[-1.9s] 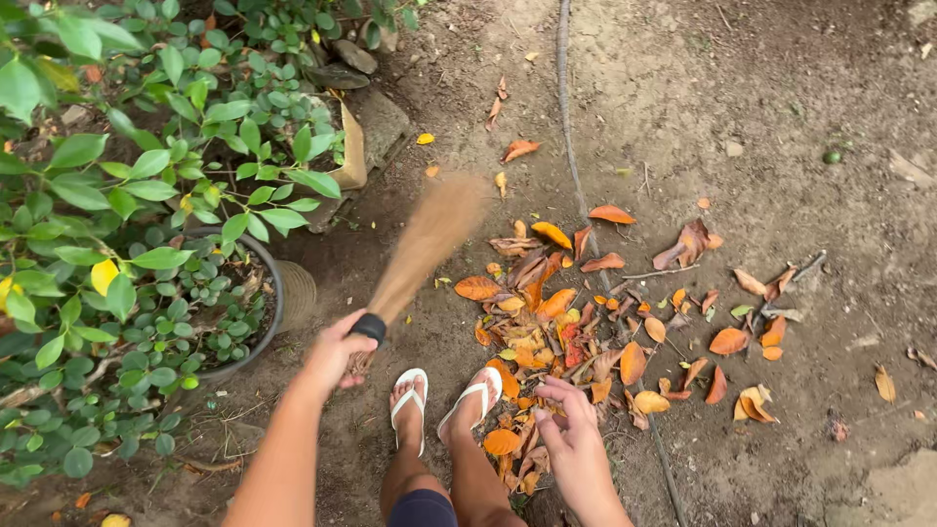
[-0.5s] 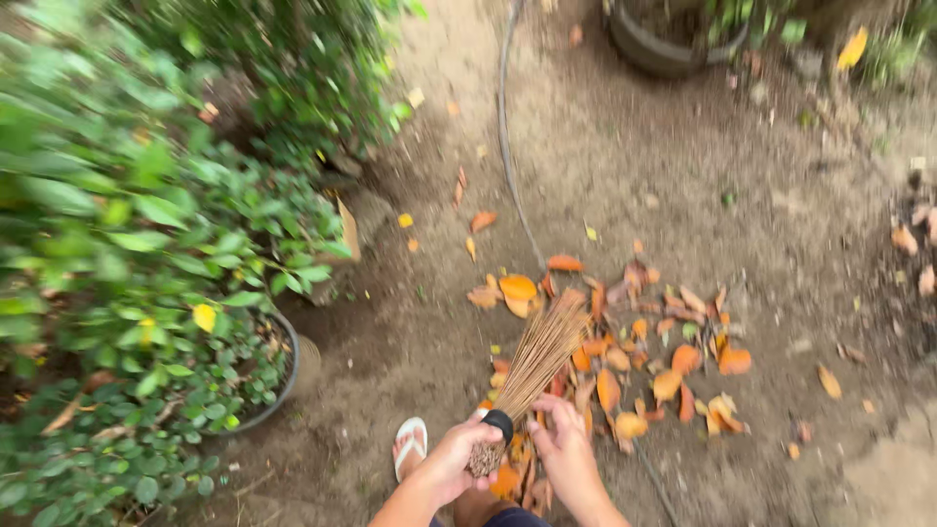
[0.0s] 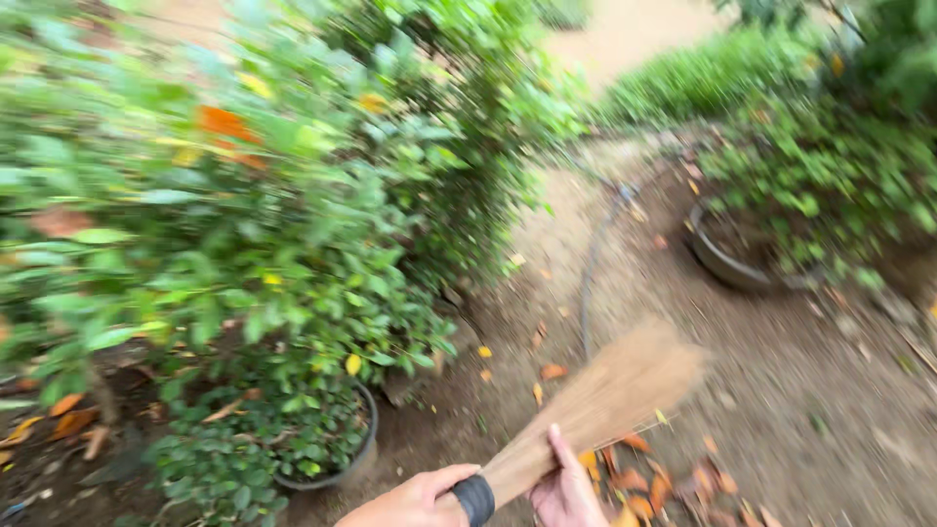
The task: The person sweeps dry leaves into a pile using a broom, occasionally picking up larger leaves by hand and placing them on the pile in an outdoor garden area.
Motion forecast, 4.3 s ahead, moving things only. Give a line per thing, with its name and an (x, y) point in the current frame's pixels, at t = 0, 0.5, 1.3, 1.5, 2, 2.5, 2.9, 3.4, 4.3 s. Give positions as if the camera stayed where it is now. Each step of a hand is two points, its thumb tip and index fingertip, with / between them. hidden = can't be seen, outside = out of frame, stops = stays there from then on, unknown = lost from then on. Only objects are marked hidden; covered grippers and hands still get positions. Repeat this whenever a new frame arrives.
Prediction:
brown stick broom: (574, 419) (489, 198) outside outside outside outside outside outside outside
handful of orange and brown dry leaves: (227, 132) (227, 132) outside outside outside outside outside outside outside
left hand: (461, 521)/(481, 479) (144, 69)/(135, 34) outside outside outside outside outside outside outside
right hand: (551, 436)/(531, 436) (418, 285)/(420, 264) (298, 101)/(312, 86) (273, 63)/(286, 37) outside unknown

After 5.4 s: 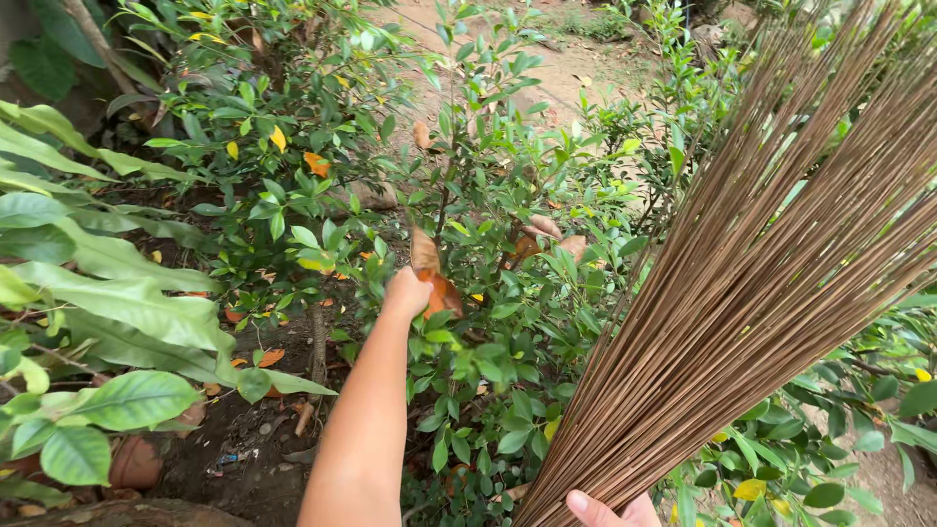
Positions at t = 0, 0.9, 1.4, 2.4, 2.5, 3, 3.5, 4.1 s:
brown stick broom: (703, 322) (727, 377) (776, 363) outside outside outside outside outside
handful of orange and brown dry leaves: (430, 278) (560, 280) (586, 271) (729, 459) (750, 507) outside hidden hidden
left hand: (429, 285)/(413, 278) (553, 296)/(546, 286) (577, 279)/(549, 255) (735, 487)/(720, 456) outside/(736, 499) outside outside outside
right hand: (578, 489)/(594, 438) (590, 519)/(601, 478) (602, 503)/(623, 460) outside outside outside outside outside

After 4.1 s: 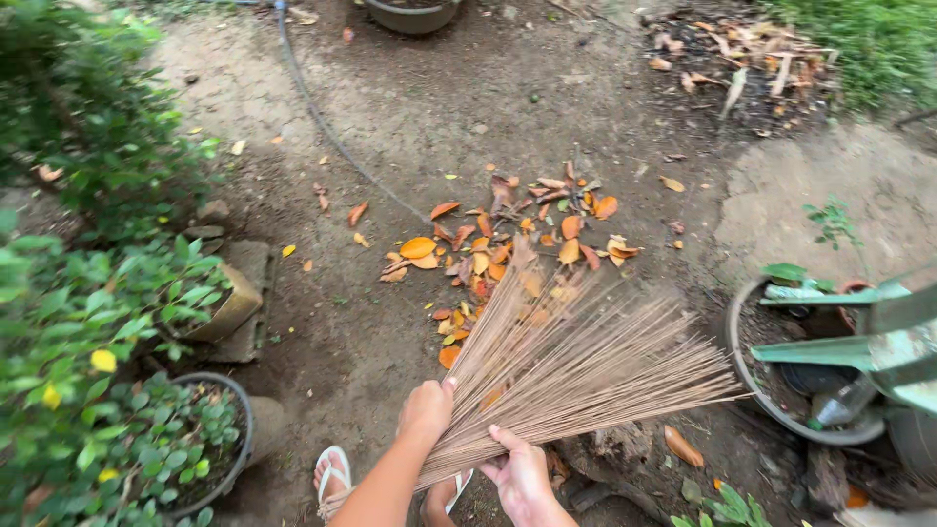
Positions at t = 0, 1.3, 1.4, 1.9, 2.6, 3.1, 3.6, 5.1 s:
brown stick broom: (512, 395) (322, 350) (334, 343) (422, 262) (386, 263) (343, 255) (339, 270) (474, 188)
pile of dry leaves: (498, 256) (498, 256) (498, 256) (498, 256) (498, 256) (498, 256) (498, 256) (541, 233)
left hand: (452, 379)/(441, 394) (364, 370)/(363, 375) (378, 345)/(378, 352) (442, 277)/(426, 283) (395, 295)/(382, 296) (364, 277)/(357, 281) (361, 291)/(357, 294) (447, 217)/(450, 220)
right hand: (495, 426)/(492, 421) (450, 306)/(454, 298) (456, 301)/(458, 294) (454, 229)/(458, 224) (462, 248)/(456, 244) (426, 223)/(421, 218) (421, 215)/(417, 213) (476, 176)/(473, 173)

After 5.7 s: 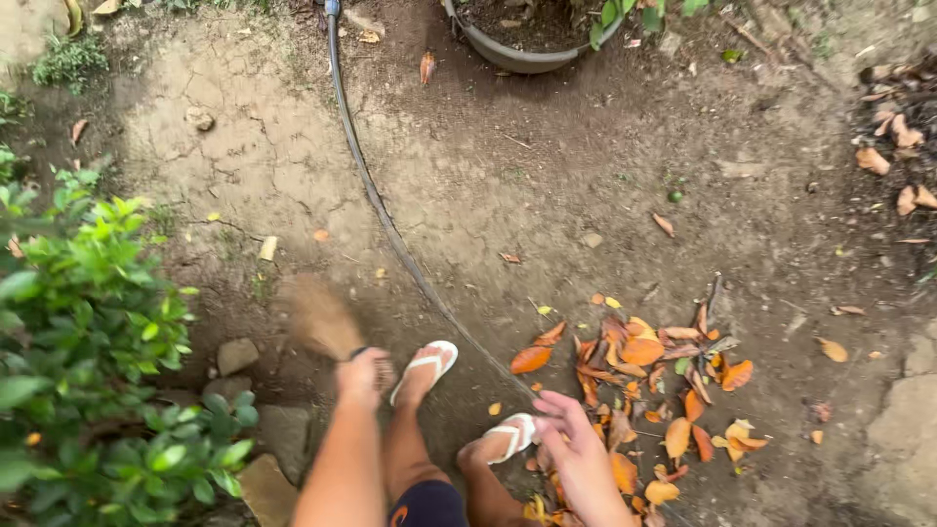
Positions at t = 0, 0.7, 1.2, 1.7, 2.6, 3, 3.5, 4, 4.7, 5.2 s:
brown stick broom: (340, 334) (353, 228) (472, 256) (393, 311) (423, 463) (492, 491) (524, 457) outside outside outside
pile of dry leaves: (637, 403) (637, 403) (637, 403) (637, 403) (637, 403) (587, 489) (618, 479) outside outside (606, 507)
left hand: (385, 354)/(382, 356) (378, 273)/(373, 272) (377, 285)/(400, 281) (367, 300)/(385, 303) (429, 435)/(430, 430) (447, 456)/(454, 451) (485, 442)/(486, 438) outside outside outside
right hand: (539, 426)/(541, 399) (442, 383)/(460, 367) (361, 386)/(386, 386) (297, 449)/(324, 452) outside outside outside outside outside outside

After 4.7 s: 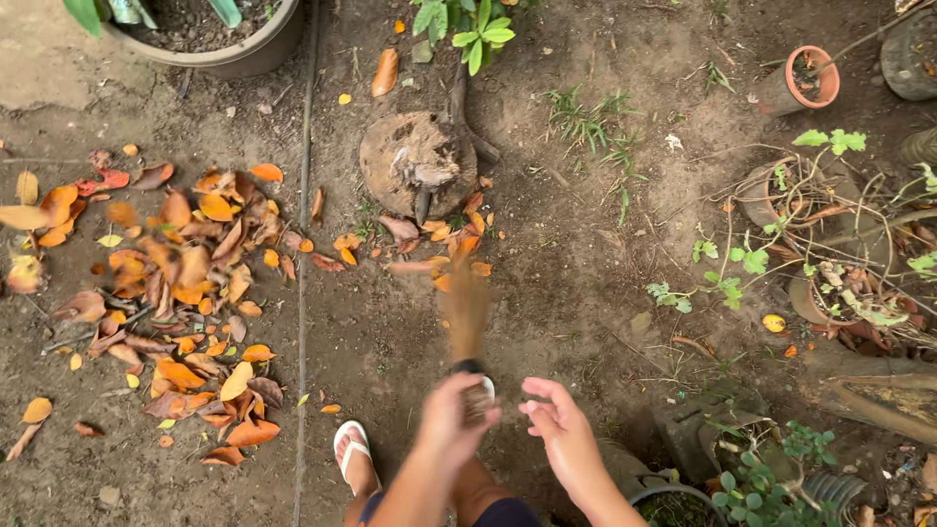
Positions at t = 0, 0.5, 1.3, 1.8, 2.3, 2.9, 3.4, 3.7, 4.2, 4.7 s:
brown stick broom: (466, 334) (358, 291) (485, 281) (496, 214) (509, 260) (436, 296) (440, 270) (368, 290) (510, 231) (575, 196)
pile of dry leaves: (183, 293) (192, 274) (171, 294) stops
left hand: (473, 377)/(476, 376) (329, 322)/(336, 320) (489, 312)/(485, 317) (512, 265)/(491, 251) (531, 316)/(507, 301) (465, 344)/(446, 346) (440, 312)/(436, 312) (367, 337)/(362, 332) (508, 286)/(497, 275) (572, 243)/(566, 238)
right hand: (533, 407)/(524, 384) (568, 391)/(560, 370) (573, 319)/(567, 298) (631, 272)/(617, 257) (625, 262)/(606, 251) (619, 264)/(599, 252) (562, 294)/(548, 278) (529, 306)/(520, 295) (573, 281)/(562, 267) (665, 284)/(654, 270)

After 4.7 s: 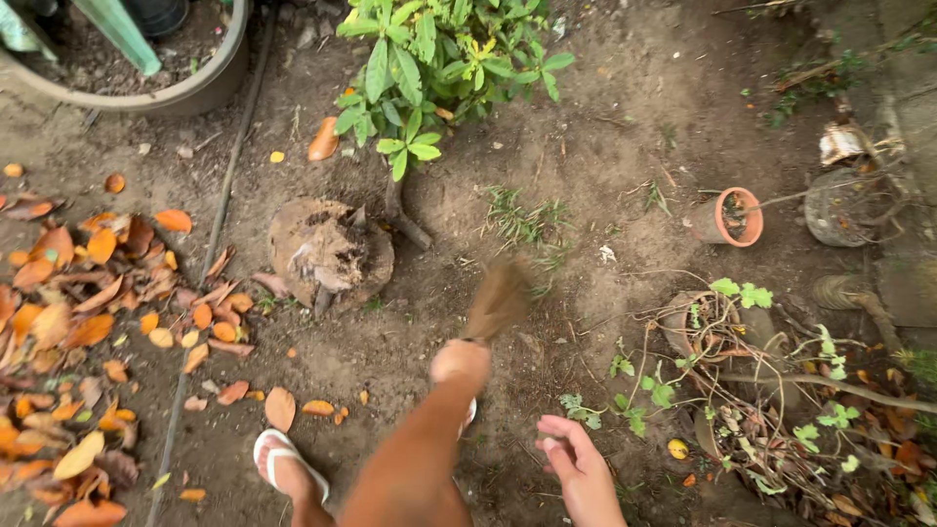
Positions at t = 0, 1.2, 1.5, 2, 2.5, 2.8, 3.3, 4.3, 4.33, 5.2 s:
brown stick broom: (488, 319) (369, 432) (152, 436) (213, 480) (220, 481) (239, 462) (138, 433) (196, 333) (187, 328) (59, 329)
pile of dry leaves: (66, 322) (66, 322) (66, 322) (66, 322) (66, 322) (66, 322) (66, 322) (66, 322) (66, 322) outside
left hand: (475, 371)/(472, 362) (332, 478)/(322, 469) (160, 501)/(139, 518) outside outside (226, 507)/(202, 508) (145, 501)/(165, 498) (175, 355)/(186, 358) (165, 352)/(175, 355) (80, 391)/(82, 378)
right hand: (552, 446)/(546, 424) (439, 477)/(430, 452) (356, 516)/(349, 489) outside outside outside (256, 512)/(254, 484) (226, 390)/(228, 371) (225, 389)/(227, 370) (175, 390)/(184, 371)

